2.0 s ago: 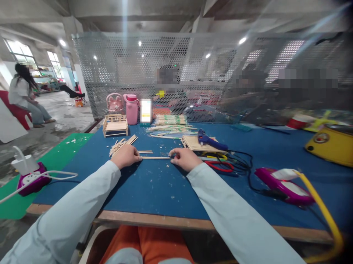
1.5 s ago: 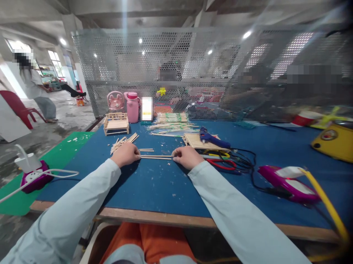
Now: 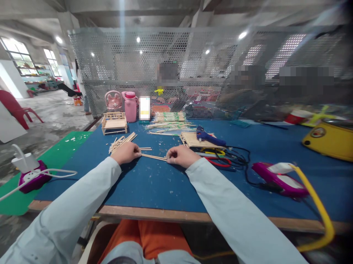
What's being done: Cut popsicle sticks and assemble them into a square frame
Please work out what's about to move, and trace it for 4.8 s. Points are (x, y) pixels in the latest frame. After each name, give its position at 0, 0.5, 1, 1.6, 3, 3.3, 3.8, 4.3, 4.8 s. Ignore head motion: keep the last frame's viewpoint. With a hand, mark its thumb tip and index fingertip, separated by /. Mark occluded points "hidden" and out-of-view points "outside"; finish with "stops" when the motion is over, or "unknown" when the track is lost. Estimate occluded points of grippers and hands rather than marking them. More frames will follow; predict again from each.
left hand: (140, 154)/(139, 156) (141, 155)/(139, 158) (141, 155)/(140, 157) (138, 156)/(137, 157) (135, 150)/(137, 144) (136, 152)/(136, 144) (136, 152)/(137, 142) (142, 157)/(144, 146) (140, 155)/(144, 147)
right hand: (168, 161)/(167, 161) (166, 162)/(164, 158) (168, 155)/(166, 157) (169, 156)/(165, 157) (175, 153)/(168, 147) (174, 154)/(168, 148) (173, 155)/(167, 148) (172, 158)/(167, 150) (172, 157)/(165, 151)

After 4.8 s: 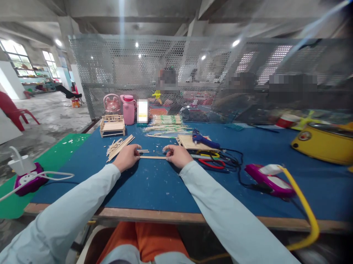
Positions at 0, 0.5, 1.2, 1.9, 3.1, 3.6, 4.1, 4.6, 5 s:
medium wooden stick: hidden hidden hidden hidden hidden (116, 138) (132, 146) (153, 133) (155, 150)
left hand: (138, 157)/(141, 150) (115, 135)/(114, 132) (122, 148)/(122, 148) (114, 147)/(113, 146) unknown
right hand: (169, 159)/(162, 153) (173, 143)/(172, 136) (167, 144)/(166, 138) (162, 150)/(160, 146) (159, 155)/(155, 154) (158, 156)/(156, 155) (132, 137)/(136, 141) (157, 126)/(159, 131) (154, 144)/(156, 148)

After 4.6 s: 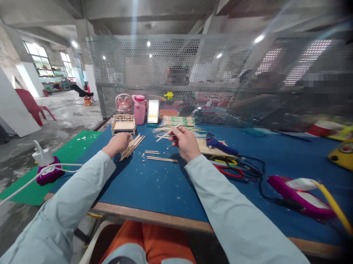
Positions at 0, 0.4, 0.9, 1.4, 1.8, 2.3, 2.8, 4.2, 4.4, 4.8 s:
long wooden stick: (162, 160) (162, 160) (162, 160) (156, 159) (156, 160) (157, 160) (158, 182) (163, 181) stops
medium wooden stick: (165, 135) (166, 152) (146, 169) stops
left hand: (136, 139)/(135, 139) (143, 160)/(141, 158) (143, 155)/(139, 159) (148, 165)/(142, 167) (148, 164)/(142, 168) (149, 164)/(142, 168) (149, 157)/(142, 164) (126, 143)/(124, 146) (126, 143)/(125, 145) (117, 140)/(120, 139)
right hand: (170, 128)/(171, 134) (165, 146)/(168, 150) (164, 150)/(165, 152) (162, 160)/(160, 161) (162, 160)/(161, 162) (162, 160)/(162, 162) (163, 178)/(164, 184) (173, 147)/(171, 144) (171, 153)/(169, 150) (171, 154)/(169, 152)

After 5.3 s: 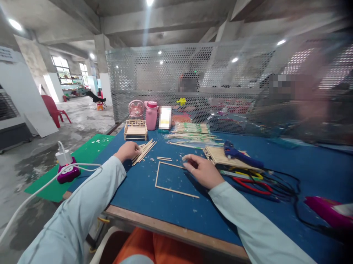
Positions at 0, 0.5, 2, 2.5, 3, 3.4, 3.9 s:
extra-long wooden stick: hidden hidden (128, 129) (138, 139) (134, 139) (127, 132) hidden
left hand: (140, 152)/(138, 152) (134, 148)/(133, 148) (131, 134)/(130, 140) (136, 143)/(135, 141) (129, 143)/(130, 141) (134, 142)/(132, 142) (131, 145)/(132, 146)
right hand: (185, 163)/(182, 162) (183, 165)/(181, 165) (181, 168)/(180, 169) (184, 166)/(182, 166) (186, 164)/(184, 164) (184, 165)/(183, 166) (184, 166)/(182, 168)

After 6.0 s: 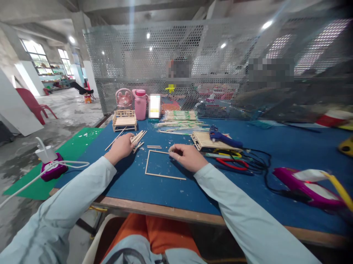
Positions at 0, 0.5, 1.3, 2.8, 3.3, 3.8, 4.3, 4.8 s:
long wooden stick: (165, 177) (165, 177) (161, 175) (171, 168) stops
medium wooden stick: (147, 162) (147, 162) (147, 162) (153, 136) (159, 132) (165, 129) (153, 126) (159, 132)
blue-handled cutting pliers: hidden hidden (210, 170) (219, 176) (183, 121) (191, 126) (195, 124) (198, 130)
left hand: (134, 143)/(132, 137) (136, 149)/(134, 138) (144, 168)/(150, 173) (154, 138)/(157, 140) (170, 124)/(171, 132) (169, 128)/(170, 133) (156, 122)/(161, 131) (175, 142)/(173, 150)
right hand: (171, 153)/(170, 154) (181, 149)/(179, 151) (167, 176)/(169, 179) (218, 182)/(222, 187) (184, 123)/(191, 130) (181, 143)/(174, 126) (194, 146)/(182, 123) (192, 146)/(178, 125)

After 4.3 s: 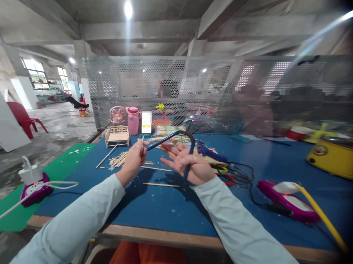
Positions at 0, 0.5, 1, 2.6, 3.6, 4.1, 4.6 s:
long wooden stick: (156, 169) (156, 169) (156, 169) (156, 169) (156, 169) (156, 169) (149, 168)
medium wooden stick: (143, 143) (149, 148) (154, 153) (116, 138) (140, 178) stops
blue-handled cutting pliers: (179, 142) (182, 147) (167, 156) (157, 148) (193, 186) (186, 183) hidden
left hand: (145, 139)/(150, 147) (164, 158)/(162, 166) (156, 152)/(159, 159) (119, 134)/(124, 137) (134, 172)/(145, 171) (137, 166)/(138, 169) (138, 168)/(139, 170)
right hand: (180, 162)/(168, 140) (178, 163)/(165, 142) (174, 168)/(162, 151) (164, 156)/(157, 147) (191, 192)/(193, 176) (184, 198)/(178, 185) (157, 169)/(156, 170)

